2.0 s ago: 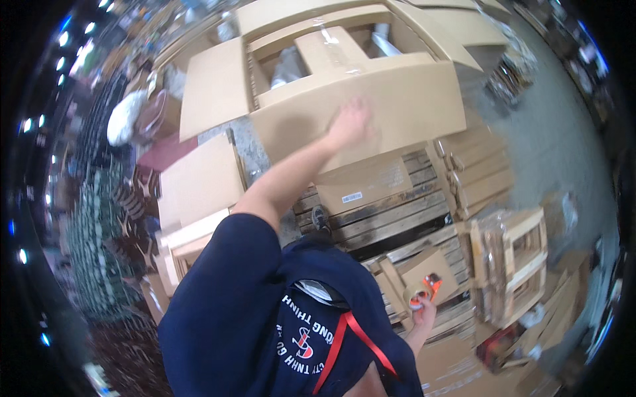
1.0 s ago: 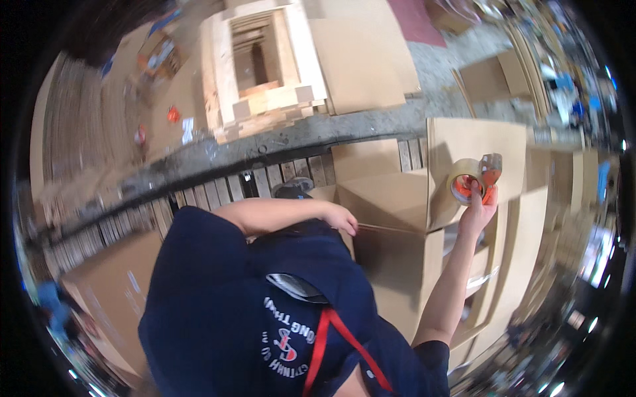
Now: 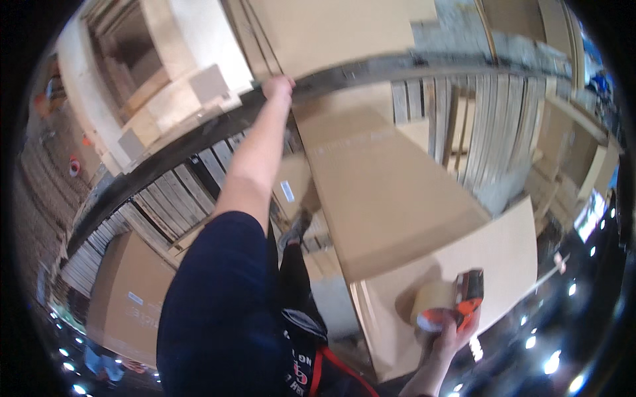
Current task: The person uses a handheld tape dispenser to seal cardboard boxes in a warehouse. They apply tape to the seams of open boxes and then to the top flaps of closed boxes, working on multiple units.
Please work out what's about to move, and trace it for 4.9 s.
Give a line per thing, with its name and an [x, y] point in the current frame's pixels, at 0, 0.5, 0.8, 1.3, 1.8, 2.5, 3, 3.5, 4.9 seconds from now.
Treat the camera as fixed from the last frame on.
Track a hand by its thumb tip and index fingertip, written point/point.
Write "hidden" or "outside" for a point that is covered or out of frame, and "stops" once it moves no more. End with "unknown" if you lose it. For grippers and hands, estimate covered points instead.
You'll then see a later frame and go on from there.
orange tape dispenser: [449, 303] [451, 301] [477, 310] [448, 363] [401, 344] [431, 337] [446, 342] [458, 341] [423, 372]
flat cardboard sheet: [333, 30] [344, 42] [588, 88] [503, 352] [427, 315] [425, 303] [419, 300] stops
rectangular wooden frame: [139, 60] [139, 60] [139, 60] [139, 60] [139, 60] [139, 60] [139, 60] [116, 54] [437, 376]
left hand: [287, 79]/[290, 79] [353, 43]/[349, 59] [582, 135]/[542, 194] [389, 376]/[387, 365] [445, 326]/[463, 323] [441, 319]/[461, 309] [406, 367]/[411, 359] [202, 116]/[174, 78] [463, 362]/[466, 348]
right hand: [446, 311]/[466, 290] [453, 313]/[470, 291] [477, 318]/[485, 300] [443, 370]/[457, 354] [402, 349]/[409, 339] [431, 342]/[443, 334] [443, 346]/[448, 336] [448, 354]/[471, 338] [421, 373]/[429, 370]

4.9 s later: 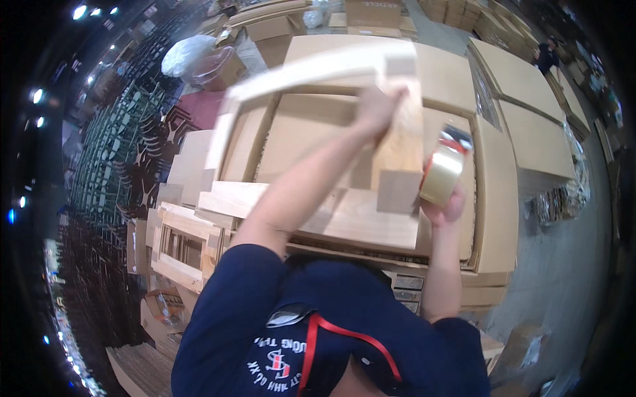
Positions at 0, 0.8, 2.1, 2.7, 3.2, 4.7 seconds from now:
orange tape dispenser: [446, 167] [498, 209] [465, 208] [492, 313] [445, 303] [408, 174]
large cardboard box: [363, 164] [363, 164] [363, 164] [363, 164] [363, 164] [339, 171]
rectangular wooden frame: [313, 149] [332, 180] [383, 188] [384, 194] [400, 203] [384, 141]
left hand: [408, 91]/[385, 99] [264, 176]/[245, 169] [275, 180]/[273, 162] [336, 189]/[336, 166] [464, 235]/[475, 208] [170, 204]/[189, 186]
right hand: [453, 171]/[435, 155] [498, 216]/[498, 197] [464, 215]/[475, 206] [492, 312]/[493, 309] [448, 302]/[451, 297] [414, 182]/[419, 169]

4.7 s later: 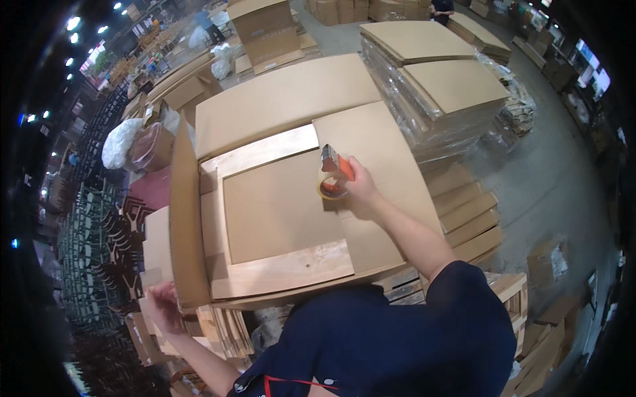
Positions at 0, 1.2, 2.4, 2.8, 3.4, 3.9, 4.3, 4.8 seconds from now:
orange tape dispenser: [334, 175] [361, 357] [298, 219] [274, 235] [271, 248] [289, 154] [305, 162] [307, 158]
large cardboard box: [293, 198] [328, 206] [317, 206] [330, 196] [323, 214] [327, 210] [325, 216] [329, 229]
left hand: [155, 276]/[164, 258] [235, 255]/[233, 230] [206, 228]/[200, 218] [216, 125]/[214, 130] [236, 210]/[238, 188] [258, 210]/[245, 186] [241, 186]/[225, 167] [277, 197]/[261, 174]
right hand: [342, 179]/[342, 166] [350, 358]/[363, 346] [296, 230]/[297, 211] [267, 244]/[274, 218] [269, 253]/[271, 229] [290, 164]/[296, 141] [300, 165]/[312, 149] [302, 162]/[322, 148]

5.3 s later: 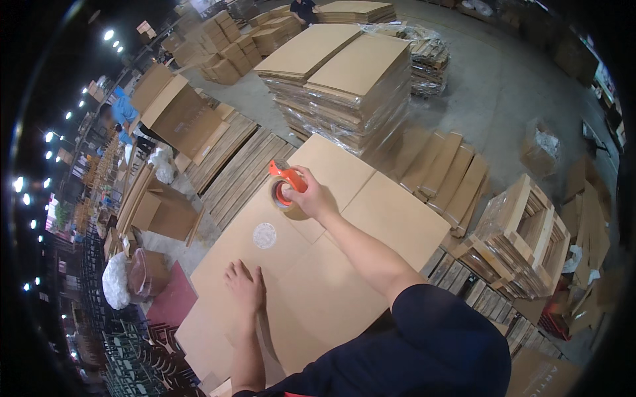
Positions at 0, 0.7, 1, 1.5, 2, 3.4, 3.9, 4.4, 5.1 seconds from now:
orange tape dispenser: [287, 186] [281, 205] [278, 221] [279, 226] [272, 234] [281, 243] [290, 255] [280, 256] [289, 250]
left hand: [255, 263]/[236, 255] [224, 226]/[227, 221] [242, 227]/[238, 203] [256, 229]/[250, 214] [252, 234]/[258, 225] [248, 229]/[246, 230] [249, 256]/[243, 242] [243, 249]/[233, 244] [257, 236]/[263, 224]
right hand: [290, 190]/[295, 168] [288, 200]/[279, 185] [285, 210]/[274, 204] [282, 215]/[272, 209] [276, 221]/[262, 217] [283, 232]/[267, 231] [289, 240]/[279, 251] [281, 244]/[268, 248] [293, 235]/[280, 236]

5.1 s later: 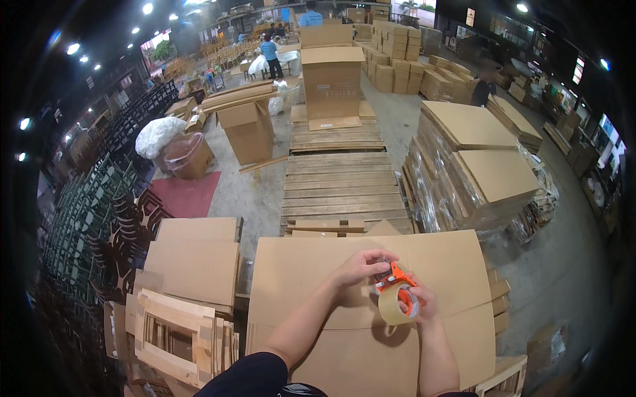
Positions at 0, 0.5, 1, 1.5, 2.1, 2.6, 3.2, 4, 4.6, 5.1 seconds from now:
orange tape dispenser: [396, 294] [392, 301] [395, 311] [394, 312] [391, 314] [391, 303] [401, 286] [370, 295] [372, 298] [370, 288]
left hand: [388, 263]/[395, 256] [373, 284]/[370, 276] [358, 285]/[356, 279] [360, 278]/[360, 279] [358, 279]/[353, 278] [330, 239]/[325, 241] [336, 246]/[332, 250] [322, 235]/[324, 233] [362, 259]/[369, 266] [360, 258]/[360, 245]
right hand: [414, 288]/[399, 277] [409, 296]/[392, 284] [407, 307]/[383, 294] [404, 303]/[389, 292] [403, 305]/[384, 293] [408, 295]/[385, 278] [419, 284]/[407, 271] [377, 280]/[379, 274] [368, 289]/[373, 292] [360, 270]/[373, 269]

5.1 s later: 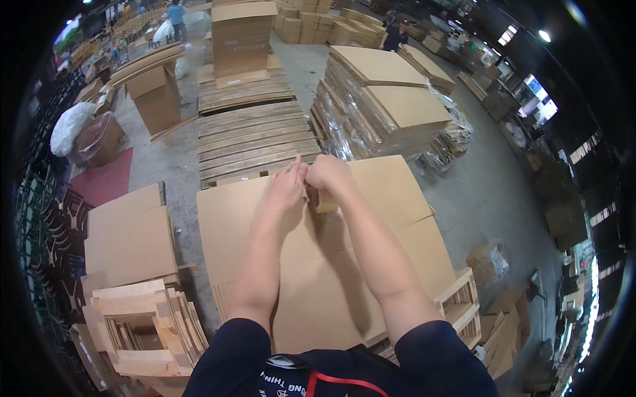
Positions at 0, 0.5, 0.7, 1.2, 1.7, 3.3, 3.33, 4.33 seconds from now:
orange tape dispenser: [319, 194] [377, 344] [383, 365] [351, 384] [207, 310] [442, 194] [437, 199] [486, 240]
left hand: [304, 166]/[300, 158] [335, 198]/[317, 175] [341, 202]/[322, 177] [300, 299]/[278, 267] [312, 311]/[296, 286] [441, 258]/[438, 261] [444, 259]/[441, 261] [457, 253]/[456, 246]
right hand: [308, 176]/[318, 176] [376, 338]/[375, 332] [385, 364]/[383, 354] [358, 388]/[346, 374] [195, 311]/[193, 306] [452, 199]/[448, 199] [446, 199]/[442, 199] [477, 256]/[476, 254]

